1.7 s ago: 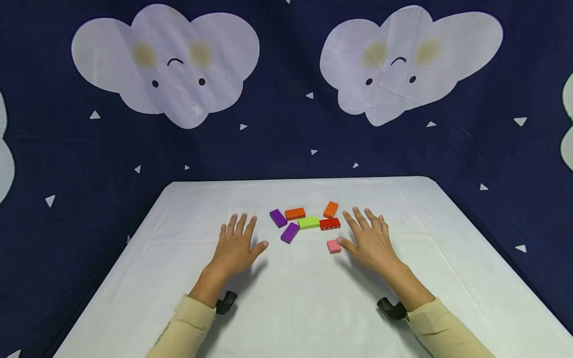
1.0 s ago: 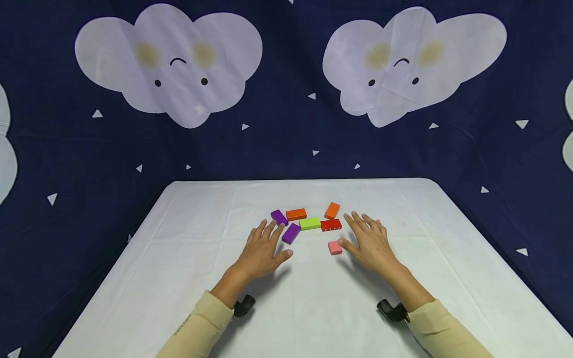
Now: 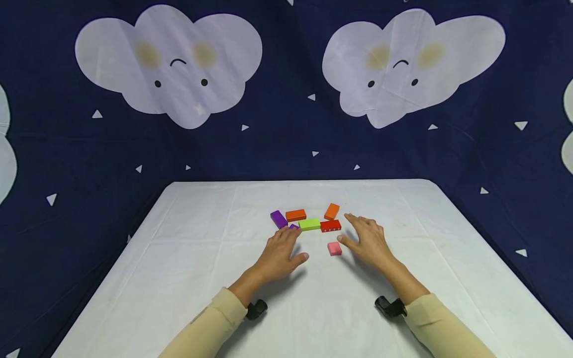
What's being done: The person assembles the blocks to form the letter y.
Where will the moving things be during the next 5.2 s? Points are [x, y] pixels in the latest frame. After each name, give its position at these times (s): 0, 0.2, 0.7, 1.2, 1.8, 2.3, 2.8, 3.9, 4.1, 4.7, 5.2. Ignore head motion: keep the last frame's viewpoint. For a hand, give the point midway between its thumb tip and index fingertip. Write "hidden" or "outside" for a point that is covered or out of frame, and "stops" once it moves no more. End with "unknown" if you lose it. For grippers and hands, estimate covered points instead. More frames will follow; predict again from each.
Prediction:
small pink square block: [334, 249] [334, 249] [334, 249] [334, 249] [334, 249] [334, 249] [335, 248] [328, 252] [321, 254] [312, 263] [312, 268]
red rectangular block: [330, 226] [330, 226] [330, 226] [330, 226] [330, 226] [330, 226] [331, 226] [333, 229] [334, 231] [332, 242] [331, 248]
left hand: [305, 242] [311, 244] [317, 243] [323, 244] [329, 243] [334, 245] [335, 248] [326, 254] [320, 256] [312, 264] [312, 271]
right hand: [343, 227] [343, 226] [343, 225] [341, 225] [339, 224] [337, 224] [338, 225] [340, 227] [341, 229] [339, 238] [338, 244]

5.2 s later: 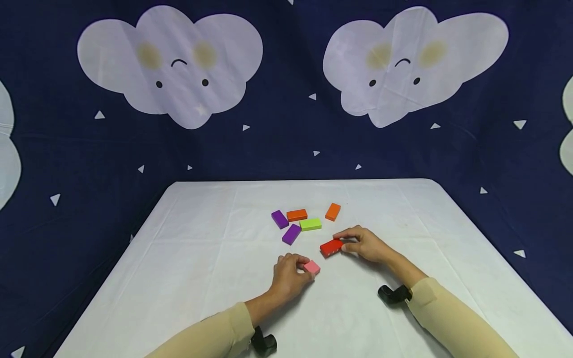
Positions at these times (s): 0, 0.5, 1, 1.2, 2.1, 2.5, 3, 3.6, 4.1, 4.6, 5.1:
red rectangular block: [331, 248] [330, 253] [327, 256] [327, 257] stops
right hand: [339, 243] [337, 248] [335, 251] [334, 251] [330, 254] [329, 254] [329, 254] [329, 254] [329, 254] [330, 250] [331, 239]

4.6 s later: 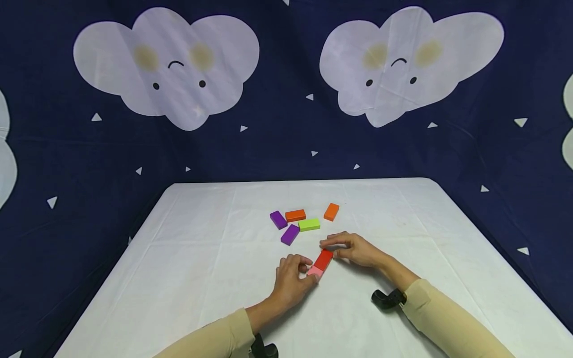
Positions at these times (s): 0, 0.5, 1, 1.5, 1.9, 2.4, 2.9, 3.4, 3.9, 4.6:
right hand: [329, 250] [330, 238] [331, 227] [333, 215] [334, 209] [330, 210] [333, 211] stops

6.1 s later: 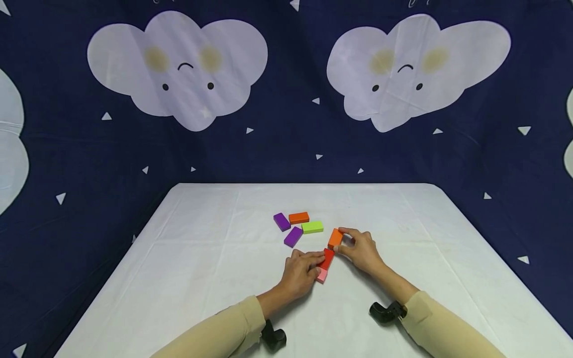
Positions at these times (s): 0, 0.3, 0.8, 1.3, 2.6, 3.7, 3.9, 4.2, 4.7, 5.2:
left hand: [323, 263] [324, 263] [324, 263] [324, 263] [323, 263] [319, 261] [317, 259] [312, 254] [303, 244] [294, 232]
right hand: [338, 239] [338, 241] [337, 242] [336, 241] [337, 241] [330, 244] [330, 245] [329, 248] stops

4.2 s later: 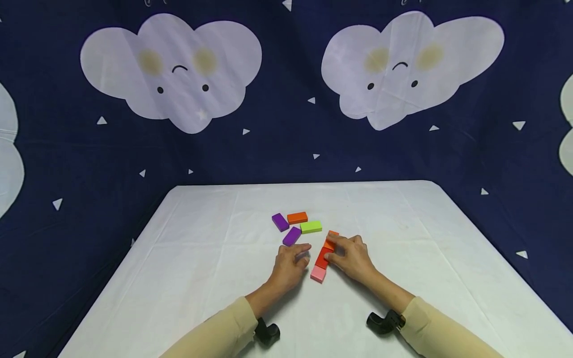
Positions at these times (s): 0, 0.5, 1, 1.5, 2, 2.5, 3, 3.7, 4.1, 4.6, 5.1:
purple rectangular block: [292, 236] [292, 236] [292, 236] [293, 234] [292, 234] [293, 235] [289, 236] [288, 238] [284, 232] [282, 240] [289, 253]
left hand: [310, 254] [301, 244] [291, 232] [294, 234] [294, 235] [293, 238] [288, 238] [287, 240] [283, 233] [282, 240] [287, 252]

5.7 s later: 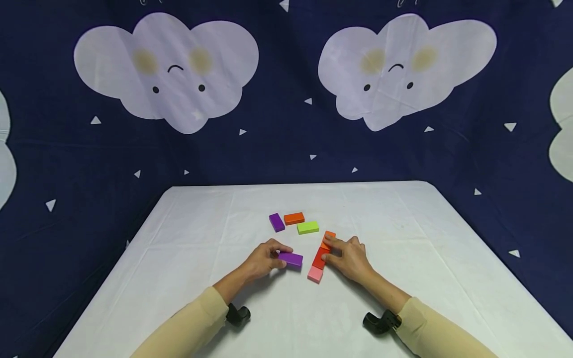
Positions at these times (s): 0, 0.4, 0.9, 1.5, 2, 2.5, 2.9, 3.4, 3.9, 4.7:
purple rectangular block: [290, 260] [293, 264] [294, 265] stops
left hand: [289, 258] [291, 263] [293, 263] [297, 265] [297, 265] [297, 264] [297, 264] [296, 264] [296, 248] [303, 227]

